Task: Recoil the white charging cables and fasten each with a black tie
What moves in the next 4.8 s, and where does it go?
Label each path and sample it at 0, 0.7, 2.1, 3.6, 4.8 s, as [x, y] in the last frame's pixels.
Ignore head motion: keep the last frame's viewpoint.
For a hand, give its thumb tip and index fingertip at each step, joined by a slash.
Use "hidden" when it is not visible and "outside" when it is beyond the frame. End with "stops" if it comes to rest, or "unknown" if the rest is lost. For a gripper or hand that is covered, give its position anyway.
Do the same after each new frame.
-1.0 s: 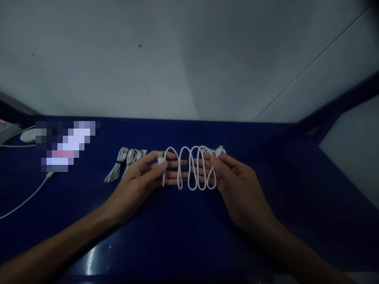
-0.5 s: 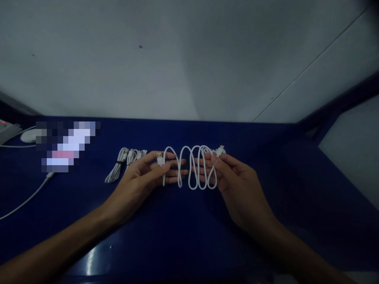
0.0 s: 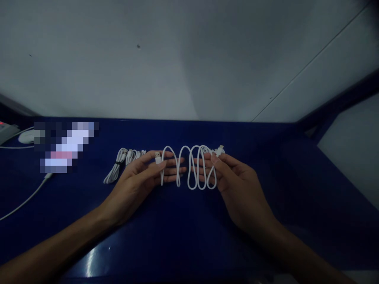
white charging cable: [189, 166] [189, 166] [188, 165] [187, 164] [167, 187]
left hand: [166, 161]/[175, 155] [166, 160]/[171, 153] [165, 162]/[164, 154] [163, 160]/[167, 152] [170, 171]/[169, 201]
right hand: [209, 154]/[202, 153] [210, 154]/[203, 154] [211, 151]/[206, 155] [212, 152]/[204, 150] [168, 169]/[167, 163]

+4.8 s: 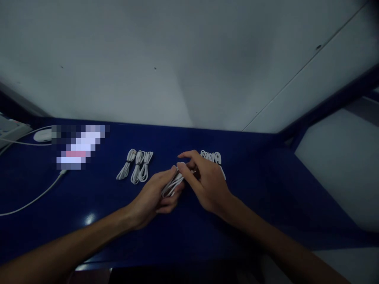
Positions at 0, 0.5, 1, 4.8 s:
white charging cable: [177, 180] [181, 182] [180, 182] [192, 194]
left hand: [180, 167]/[180, 191] [182, 166]/[179, 192] [185, 168]/[179, 197] [178, 227]/[189, 200]
right hand: [179, 164]/[176, 161] [182, 167]/[185, 181] [184, 165]/[185, 180] [192, 196]/[202, 205]

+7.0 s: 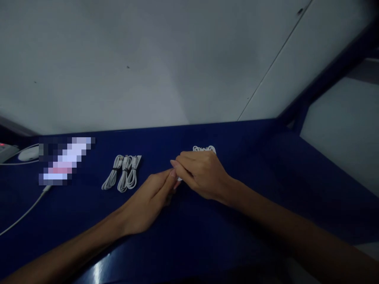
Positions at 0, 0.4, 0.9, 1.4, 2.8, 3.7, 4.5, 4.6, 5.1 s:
white charging cable: [179, 179] [176, 176] [183, 180] [182, 176] [180, 181] [179, 188] [178, 185] [179, 184] [180, 184]
left hand: [182, 171]/[173, 192] [180, 171]/[174, 191] [183, 173]/[191, 196] [183, 171]/[173, 197] [185, 174]/[170, 198] [186, 173]/[186, 201] [185, 172]/[187, 198] [184, 172]/[192, 197] [187, 176]/[172, 202]

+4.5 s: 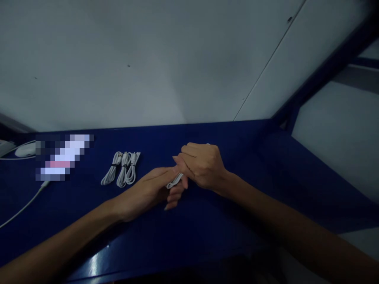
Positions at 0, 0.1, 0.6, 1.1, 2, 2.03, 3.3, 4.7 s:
white charging cable: [177, 179] [179, 178] [180, 178] [163, 148] [162, 148] [164, 149] [164, 154] [177, 174]
black tie: hidden hidden hidden hidden [164, 148] [165, 150] [160, 162] [173, 168]
left hand: [184, 166]/[186, 191] [184, 166]/[190, 190] [186, 170]/[172, 194] [166, 149]/[160, 168] [165, 151]/[160, 169] [166, 152]/[161, 170] [159, 152]/[152, 171] [175, 170]/[161, 190]
right hand: [174, 154]/[187, 168] [174, 155]/[187, 169] [172, 158]/[185, 170] [181, 153]/[186, 156] [171, 154]/[172, 155] [170, 156]/[172, 156] [162, 169]/[179, 161] [173, 164]/[176, 169]

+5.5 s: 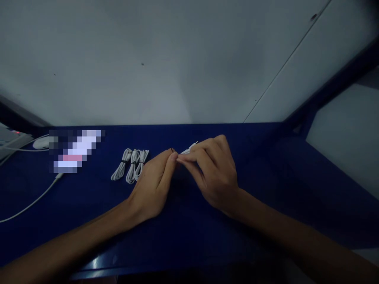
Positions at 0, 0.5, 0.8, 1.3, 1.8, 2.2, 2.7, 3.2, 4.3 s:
white charging cable: [185, 152] [183, 150] [181, 149] [179, 146] [176, 150] [176, 150] [177, 148] [178, 149] [181, 144]
black tie: hidden hidden [177, 158] [176, 156] [175, 155] [175, 155] [174, 155] [175, 155] [178, 150]
left hand: [177, 154]/[178, 172] [177, 155]/[175, 171] [177, 151]/[171, 172] [176, 150]/[175, 165] [178, 154]/[181, 159] [178, 155]/[178, 162] [174, 150]/[172, 164] [176, 151]/[170, 166] [180, 151]/[185, 147]
right hand: [182, 156]/[182, 163] [183, 160]/[178, 167] [184, 159]/[178, 166] [182, 159]/[178, 166] [183, 161]/[169, 148] [183, 159]/[169, 152] [182, 161]/[176, 156] [185, 158]/[177, 162] [178, 155]/[181, 155]

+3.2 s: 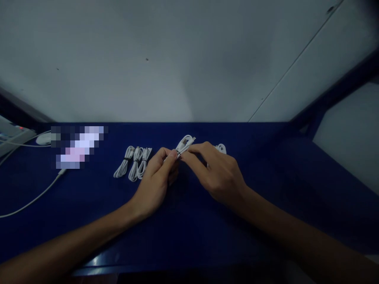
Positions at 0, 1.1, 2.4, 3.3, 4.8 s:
left hand: [180, 149]/[174, 165] [184, 149]/[189, 145] [185, 150]/[188, 145] [187, 150]/[190, 149] [188, 154]/[183, 145]
right hand: [189, 157]/[181, 161] [182, 153]/[185, 154] [187, 153]/[187, 152] [189, 151]/[185, 160] [187, 150]/[193, 166]

